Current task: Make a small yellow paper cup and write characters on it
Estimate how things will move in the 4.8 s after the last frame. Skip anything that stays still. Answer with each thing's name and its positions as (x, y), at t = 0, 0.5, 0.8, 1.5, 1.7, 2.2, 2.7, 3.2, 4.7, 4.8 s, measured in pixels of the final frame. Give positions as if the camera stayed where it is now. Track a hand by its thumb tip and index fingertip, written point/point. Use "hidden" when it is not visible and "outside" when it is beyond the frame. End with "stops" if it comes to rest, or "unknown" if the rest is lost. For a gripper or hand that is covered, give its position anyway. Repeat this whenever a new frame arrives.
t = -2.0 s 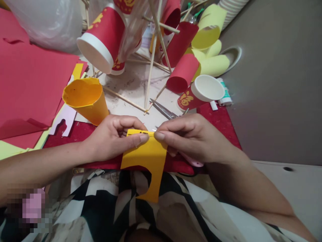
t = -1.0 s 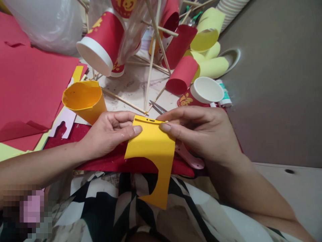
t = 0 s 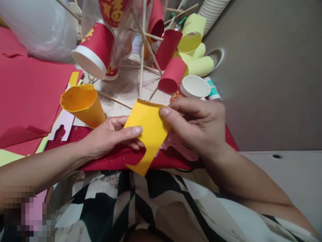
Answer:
yellow paper sheet with a round cutout: (147, 132) (133, 136) (133, 133) (136, 134) (136, 133) (137, 124) (141, 124) (142, 129) (142, 135) (144, 140)
large scissors with green and orange handles: (158, 112) (158, 112) (174, 120) (190, 104) (214, 104) (222, 120) (213, 159) (199, 159) (195, 160) (195, 161)
left hand: (146, 129)/(146, 131) (135, 126)/(137, 118) (135, 125)/(135, 117) (136, 127)/(133, 127) (136, 126)/(129, 128) (134, 114)/(128, 124) (132, 114)/(130, 127) (136, 119)/(132, 130) (141, 127)/(134, 138) (142, 131)/(134, 143)
right hand: (161, 109)/(170, 125) (237, 106)/(232, 113) (193, 137)/(188, 131) (213, 122)/(212, 122) (224, 131)/(227, 123) (203, 146)/(208, 144) (220, 193)/(201, 154) (200, 182)/(191, 167) (195, 183)/(190, 168) (194, 184)/(189, 167)

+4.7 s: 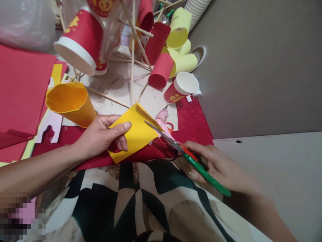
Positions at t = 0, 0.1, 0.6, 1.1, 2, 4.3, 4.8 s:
yellow paper sheet with a round cutout: (136, 132) (138, 137) (141, 142) (138, 147) hidden hidden hidden
large scissors with green and orange handles: (182, 151) (182, 152) (183, 156) (179, 155) (176, 158) (197, 123) (199, 123)
left hand: (135, 125)/(129, 136) (137, 129)/(129, 140) (140, 136)/(133, 146) (139, 130)/(138, 141) unknown
right hand: (182, 170)/(177, 158) (181, 171)/(177, 157) (180, 171)/(177, 162) (177, 170)/(176, 164) (172, 172)/(170, 161) (195, 128)/(202, 129) (164, 144)/(170, 138)

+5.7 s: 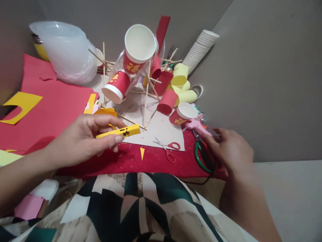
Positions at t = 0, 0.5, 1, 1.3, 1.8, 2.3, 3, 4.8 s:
narrow yellow paper strip with black characters: (121, 132) (145, 141) (153, 133) (150, 134) (149, 135) (148, 135) (153, 143) (155, 137)
left hand: (123, 138)/(126, 131) (145, 144)/(143, 145) (147, 140)/(147, 133) (146, 139)/(147, 139) (144, 144)/(150, 147) (145, 137)/(142, 137) (146, 139)/(154, 136) unknown
right hand: (201, 132)/(209, 136) (151, 141)/(151, 143) (160, 140)/(156, 139) (155, 141)/(154, 137) (152, 140)/(154, 140) (153, 135)/(157, 133) (158, 139)/(161, 139) (171, 149)/(185, 134)

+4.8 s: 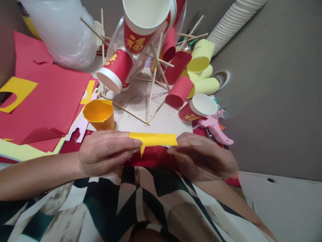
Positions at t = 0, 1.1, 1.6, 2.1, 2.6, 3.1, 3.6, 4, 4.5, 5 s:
narrow yellow paper strip with black characters: (153, 140) (156, 143) (150, 141) (153, 136) (154, 135) (157, 133) (151, 131) (148, 134) (146, 135) (148, 137)
right hand: (174, 155)/(195, 142) (155, 151)/(155, 151) (152, 143)/(155, 147) (152, 140)/(156, 140) (152, 138)/(156, 136) (155, 136)/(160, 133) (160, 139)/(160, 137) (155, 140)/(155, 139) (154, 143)/(153, 143) (153, 141)/(153, 144)

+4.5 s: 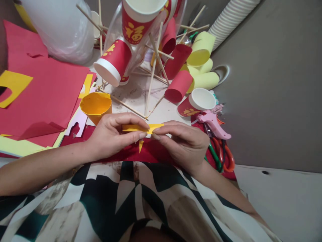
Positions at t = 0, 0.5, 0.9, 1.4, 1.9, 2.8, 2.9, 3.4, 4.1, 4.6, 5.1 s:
narrow yellow paper strip with black characters: (144, 128) (146, 130) (145, 130) (144, 129) (144, 129) (145, 130) (144, 129) (147, 129) (153, 128) (152, 129) (148, 135)
left hand: (149, 134)/(149, 132) (147, 135)/(145, 141) (148, 136)/(143, 141) (149, 134)/(143, 123) (150, 132)/(145, 124) (148, 134)/(142, 137) (148, 135)/(141, 133) (147, 129)/(143, 126) (153, 125)/(143, 141) (153, 133)/(145, 145) (158, 141)/(144, 149)
right hand: (152, 136)/(152, 136) (151, 134)/(151, 137) (151, 134)/(156, 132) (155, 131)/(165, 123) (152, 134)/(152, 135) (152, 135)/(157, 138) (152, 134)/(158, 134) (160, 129)/(165, 121) (153, 130)/(159, 131) (152, 131)/(159, 136) (149, 135)/(155, 146)

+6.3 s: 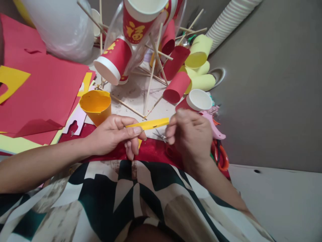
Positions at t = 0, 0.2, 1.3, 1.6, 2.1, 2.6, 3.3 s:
narrow yellow paper strip with black characters: (148, 124) (146, 124) (185, 115) (168, 120) (121, 132) (132, 133) (119, 125)
handmade yellow paper cup: (96, 107) (96, 107) (105, 110) (111, 129) (119, 132) (127, 135) (127, 135)
left hand: (149, 131)/(146, 140) (143, 131)/(144, 140) (101, 119)/(110, 109) (101, 129)/(106, 130) (113, 144)/(126, 115) (122, 140)/(132, 143) (114, 125)/(120, 118)
right hand: (178, 109)/(170, 126) (206, 110)/(190, 124) (190, 120)/(181, 127) (175, 119)/(179, 114) (130, 135)/(140, 128) (137, 129)/(143, 125) (153, 115)/(153, 125)

